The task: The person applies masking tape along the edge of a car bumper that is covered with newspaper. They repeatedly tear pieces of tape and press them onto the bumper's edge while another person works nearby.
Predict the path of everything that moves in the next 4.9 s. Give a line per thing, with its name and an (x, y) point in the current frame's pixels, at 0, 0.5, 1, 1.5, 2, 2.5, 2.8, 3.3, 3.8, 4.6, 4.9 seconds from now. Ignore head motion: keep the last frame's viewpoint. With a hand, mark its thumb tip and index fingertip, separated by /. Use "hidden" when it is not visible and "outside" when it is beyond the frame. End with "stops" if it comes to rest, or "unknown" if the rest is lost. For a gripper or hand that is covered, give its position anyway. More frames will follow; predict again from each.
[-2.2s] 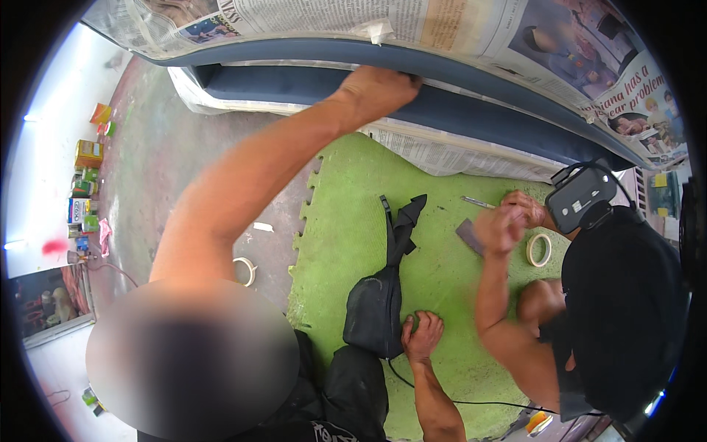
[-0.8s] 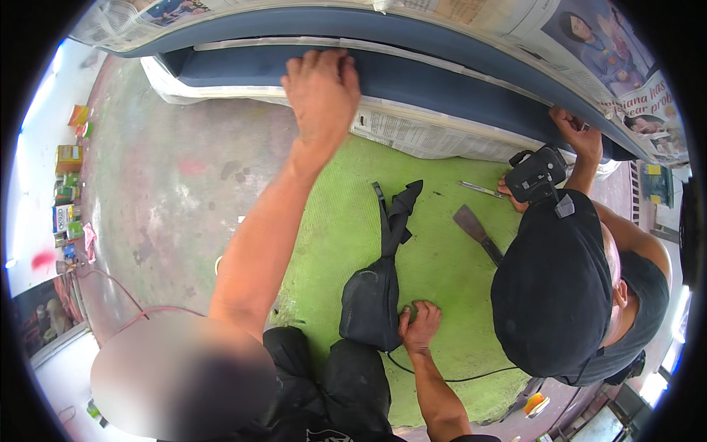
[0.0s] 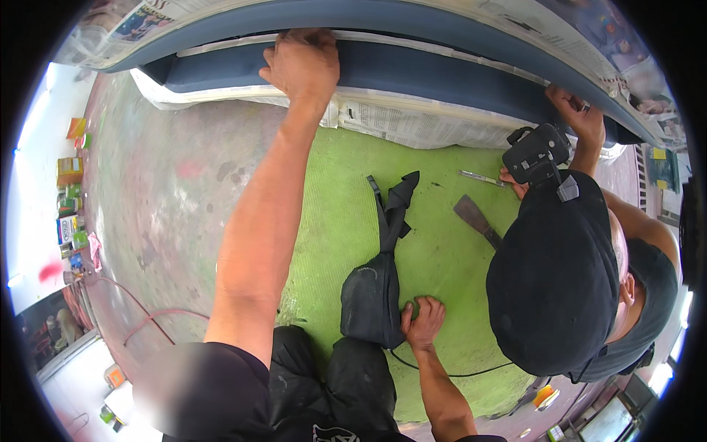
left hand: (323, 34)/(317, 34) (319, 31)/(309, 32) (326, 32)/(311, 30) (327, 34)/(320, 27) (319, 36)/(319, 20) (321, 40)/(324, 20) (324, 43)/(324, 20) (285, 131)/(278, 126) (341, 256)/(338, 248) (293, 187)/(288, 178) (331, 40)/(318, 34)
right hand: (410, 304)/(418, 298) (408, 305)/(416, 299) (413, 303)/(420, 299) (357, 88)/(354, 58) (351, 71)/(357, 40) (344, 78)/(352, 47) (346, 71)/(341, 46) (341, 67)/(341, 44) (334, 56)/(337, 38) (376, 66)/(379, 43) (364, 72)/(367, 42)

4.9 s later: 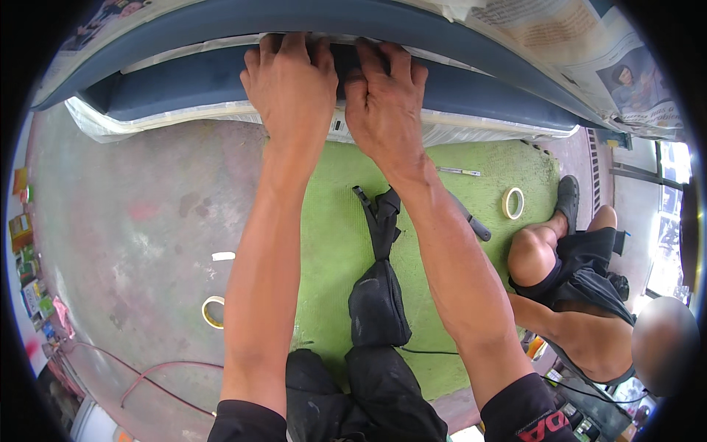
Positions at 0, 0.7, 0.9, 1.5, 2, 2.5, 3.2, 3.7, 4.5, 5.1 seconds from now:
small piece of masking tape: hidden hidden (335, 314) (335, 330) (336, 318) (318, 332) hidden hidden hidden hidden
left hand: (322, 43)/(303, 36) (351, 61)/(324, 66) (335, 328)/(327, 329) (338, 327)/(332, 321) (336, 324)/(333, 314) (323, 331)/(312, 313) (288, 236)/(252, 208) (385, 73)/(336, 42) (298, 110)/(296, 84) (363, 80)/(359, 52)
right hand: (360, 80)/(362, 46) (351, 78)/(349, 51) (366, 71)/(358, 40) (357, 74)/(368, 53) (430, 79)/(434, 63) (325, 337)/(324, 327) (444, 386)/(445, 388) (427, 371)/(427, 378) stops

